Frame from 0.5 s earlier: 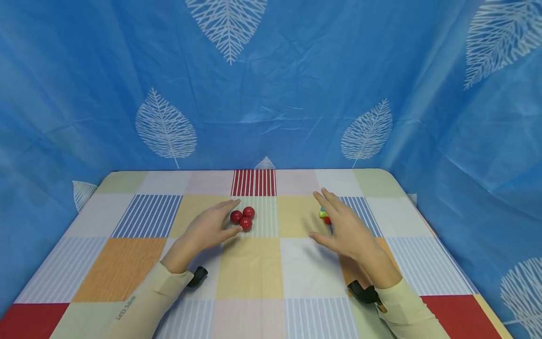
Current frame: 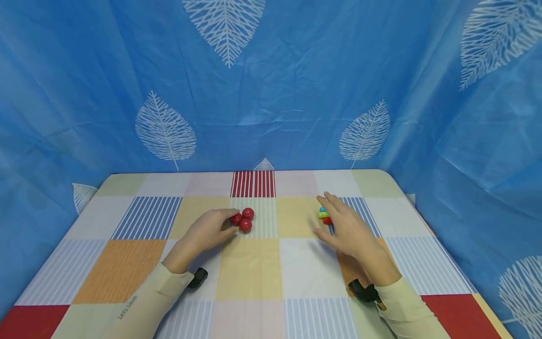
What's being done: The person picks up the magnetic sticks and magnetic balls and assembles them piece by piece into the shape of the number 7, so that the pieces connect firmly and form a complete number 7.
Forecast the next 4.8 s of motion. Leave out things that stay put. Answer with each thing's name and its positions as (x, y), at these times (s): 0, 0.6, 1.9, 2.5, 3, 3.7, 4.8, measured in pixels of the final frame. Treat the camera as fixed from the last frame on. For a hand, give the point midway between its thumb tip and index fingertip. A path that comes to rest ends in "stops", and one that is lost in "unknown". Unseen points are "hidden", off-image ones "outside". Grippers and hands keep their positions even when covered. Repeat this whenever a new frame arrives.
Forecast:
red magnetic ball: (235, 219) (234, 224) (232, 234) (235, 240) (244, 248) (245, 249) (251, 251)
red-orange magnetic stick: (328, 221) (327, 222) (330, 223) (334, 223) (336, 224) (330, 231) (318, 239)
left hand: (240, 222) (235, 226) (235, 237) (238, 243) (245, 251) (247, 252) (253, 254)
right hand: (319, 214) (322, 222) (330, 229) (337, 227) (342, 227) (333, 234) (319, 241)

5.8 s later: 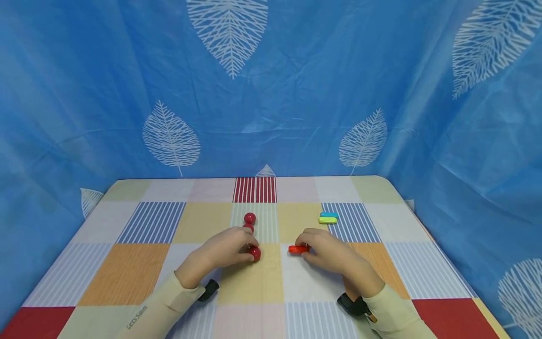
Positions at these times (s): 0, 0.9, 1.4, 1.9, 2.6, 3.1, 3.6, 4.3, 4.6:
red-orange magnetic stick: (298, 250) (279, 254) (272, 257) (264, 258) stops
left hand: (256, 257) (251, 259) (247, 260) stops
right hand: (301, 252) (282, 258) (275, 260) (269, 261) (268, 261) (265, 248) (259, 235) (252, 233) (252, 233)

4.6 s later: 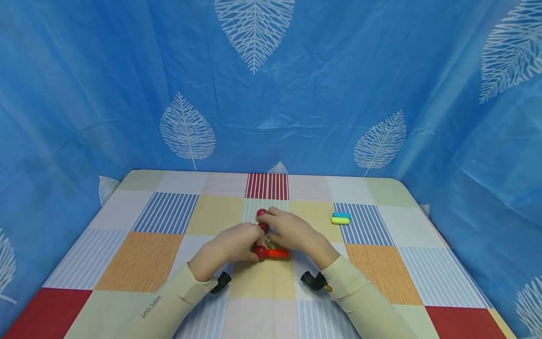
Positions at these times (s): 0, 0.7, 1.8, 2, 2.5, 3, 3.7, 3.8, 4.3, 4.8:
red magnetic ball: (264, 227) (272, 230) (286, 239) (289, 240) (294, 244) (298, 248) (296, 254) stops
right hand: (265, 230) (269, 231) (285, 242) (287, 244) (292, 248) (297, 253) stops

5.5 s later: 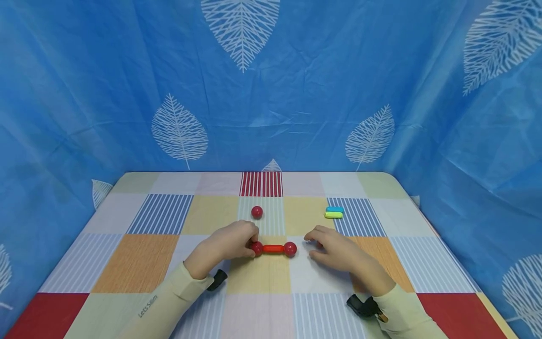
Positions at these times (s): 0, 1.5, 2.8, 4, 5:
yellow-green magnetic stick: (334, 215) (332, 217) (332, 232) (326, 240) (314, 255)
right hand: (310, 248) (337, 222) (333, 234) (329, 244) (316, 257)

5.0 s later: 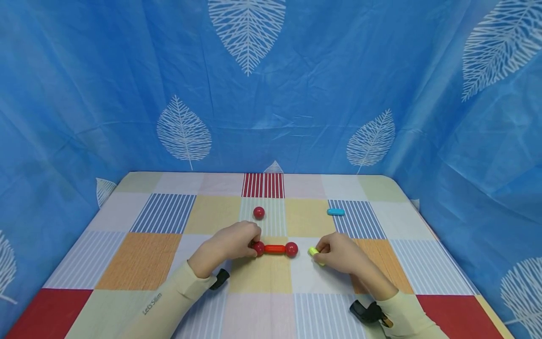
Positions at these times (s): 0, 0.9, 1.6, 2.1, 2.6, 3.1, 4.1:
yellow-green magnetic stick: (315, 255) (306, 265) (294, 266) (289, 265) stops
right hand: (317, 258) (308, 267) (298, 271) (293, 268) (291, 267) (289, 269) (304, 257)

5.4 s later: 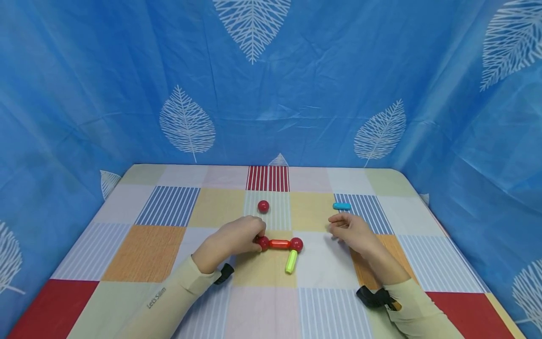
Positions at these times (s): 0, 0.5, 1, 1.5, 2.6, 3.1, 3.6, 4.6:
blue magnetic stick: (342, 206) (342, 206) (341, 206) (341, 209) (339, 225) (338, 232) (336, 236) (325, 249)
right hand: (331, 225) (342, 212) (344, 207) (344, 210) (340, 226) (339, 233) (338, 238) (327, 251)

